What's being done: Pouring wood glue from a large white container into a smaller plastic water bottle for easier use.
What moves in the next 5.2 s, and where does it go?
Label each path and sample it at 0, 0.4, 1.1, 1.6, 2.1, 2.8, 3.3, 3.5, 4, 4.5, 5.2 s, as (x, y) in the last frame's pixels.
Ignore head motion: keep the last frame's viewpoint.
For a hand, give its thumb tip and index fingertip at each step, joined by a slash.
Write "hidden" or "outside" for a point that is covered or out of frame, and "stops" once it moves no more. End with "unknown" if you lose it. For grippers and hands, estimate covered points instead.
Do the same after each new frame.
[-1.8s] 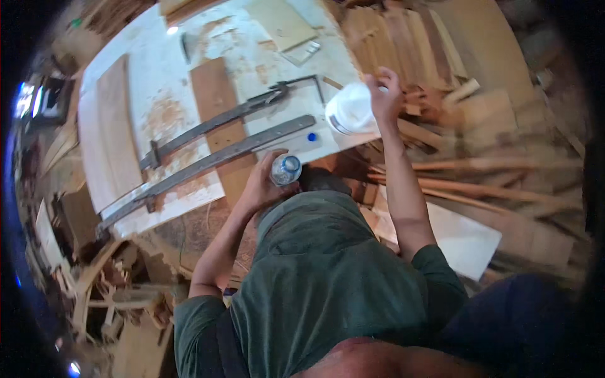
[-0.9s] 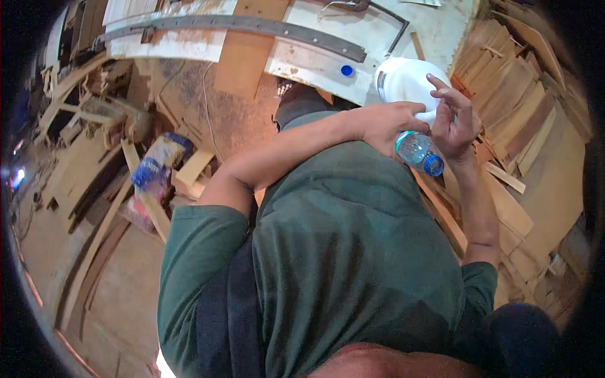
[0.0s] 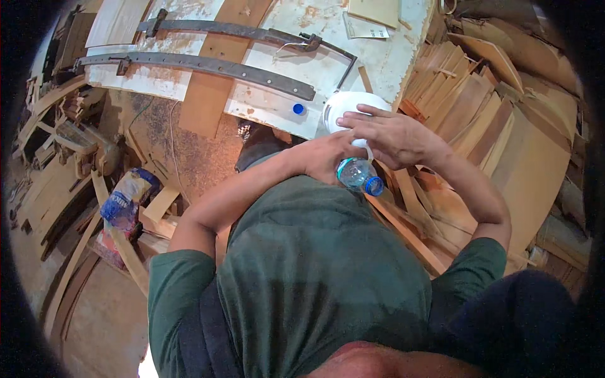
clear plastic water bottle: (356, 175) (356, 175) (361, 168) (383, 163) (385, 154) (358, 159) (326, 156) (299, 150) (242, 136) (216, 140) (216, 141)
large white glue jug: (356, 113) (359, 115) (361, 115) (376, 112) (388, 109) (376, 114) (364, 118) (360, 120) (354, 119) stops
white screw cap: (387, 141) (387, 140) (389, 135) (412, 120) (398, 96) (386, 77) stops
small white inner plug: hidden hidden hidden hidden hidden (391, 128) (372, 129) (376, 129) (384, 130) (384, 131) (382, 135)
left hand: (348, 189)/(368, 161) (343, 186)/(362, 158) (349, 182)/(369, 153) (367, 178)/(386, 152) (371, 168)/(395, 145) (346, 176)/(368, 144) (318, 172)/(335, 139) (297, 172)/(311, 135) (250, 155)/(253, 121) (225, 158)/(222, 126) (225, 158)/(224, 124)
right hand: (372, 143)/(353, 133) (376, 147)/(403, 144) (384, 143)/(407, 135) (406, 131)/(424, 122) (418, 122)/(425, 102) (384, 86)/(387, 65) (389, 94)/(395, 84) (394, 132)/(402, 117) (379, 142)/(394, 123) (378, 142)/(390, 118) (384, 149)/(399, 125)

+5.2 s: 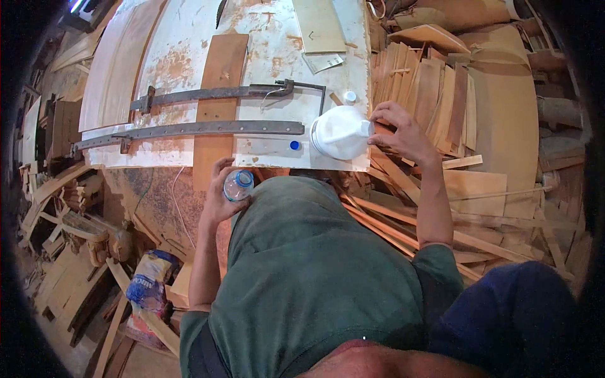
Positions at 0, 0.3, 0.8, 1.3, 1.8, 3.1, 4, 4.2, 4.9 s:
clear plastic water bottle: (238, 185) (241, 187) (244, 196) (232, 186) (211, 199) (218, 201) (203, 212) stops
large white glue jug: (340, 132) (342, 133) (342, 133) (342, 133) (343, 133) (282, 182) (231, 209) (225, 213) (224, 216)
small white inner plug: (367, 129) (392, 114) (353, 95) (350, 95) (350, 95) (350, 95) hidden hidden hidden
left hand: (249, 198)/(241, 170) (251, 201)/(243, 173) (261, 203)/(245, 181) (254, 188)/(238, 178) (230, 200)/(209, 187) (231, 201)/(211, 188) (218, 212)/(196, 203) stops
right hand: (373, 141)/(375, 119) (386, 125)/(389, 109) (347, 103)/(351, 92) (377, 138)/(371, 142) (364, 128)/(348, 132) (266, 172)/(282, 168) (214, 217)/(224, 208) (210, 221)/(220, 212) (212, 224)/(222, 216)

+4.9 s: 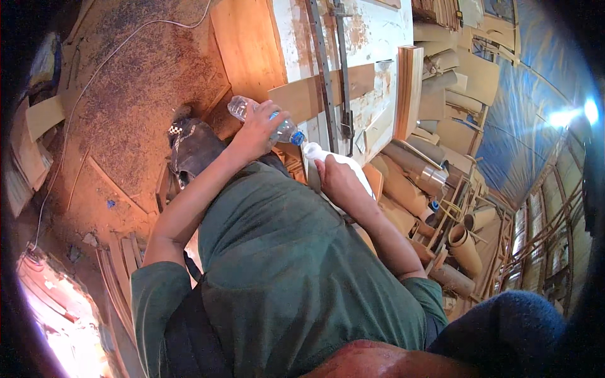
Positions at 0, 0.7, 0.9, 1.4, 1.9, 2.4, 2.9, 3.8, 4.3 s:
clear plastic water bottle: (266, 121) (271, 124) (271, 125) (272, 128) stops
left hand: (275, 135)/(288, 114) (278, 140)/(292, 118) (279, 141)/(292, 120) (279, 145)/(292, 122) stops

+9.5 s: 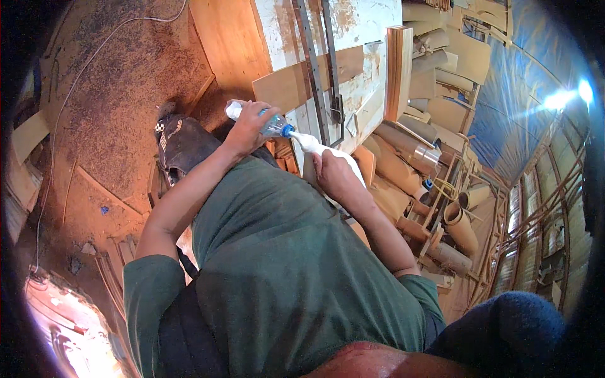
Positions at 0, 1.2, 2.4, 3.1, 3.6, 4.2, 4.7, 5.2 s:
left hand: (272, 134)/(278, 110) (278, 137)/(287, 115) (274, 135)/(283, 112) (274, 134)/(283, 112) (275, 134)/(284, 112) (275, 137)/(283, 117) (274, 141)/(285, 122) (274, 140)/(285, 123)

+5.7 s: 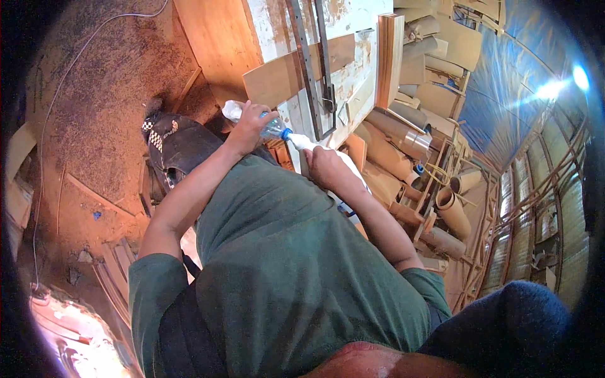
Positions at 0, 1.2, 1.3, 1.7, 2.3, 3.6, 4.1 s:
clear plastic water bottle: (256, 121) (256, 123) (254, 123) (254, 124) (255, 128) (259, 137) (269, 146)
large white glue jug: (337, 171) (336, 171) (336, 171) (332, 167) (327, 162) (326, 169) (330, 173)
left hand: (267, 134)/(277, 116) (269, 137)/(277, 117) (268, 136)/(276, 117) (265, 140)/(274, 118) (265, 143)/(274, 119) (266, 153)/(276, 128) (277, 159)/(284, 139)
right hand: (306, 150)/(316, 162) (303, 152)/(315, 162) (303, 152)/(314, 161) (300, 151)/(311, 160) (304, 156)/(313, 160) (305, 167)/(313, 169) (309, 172)/(316, 173)

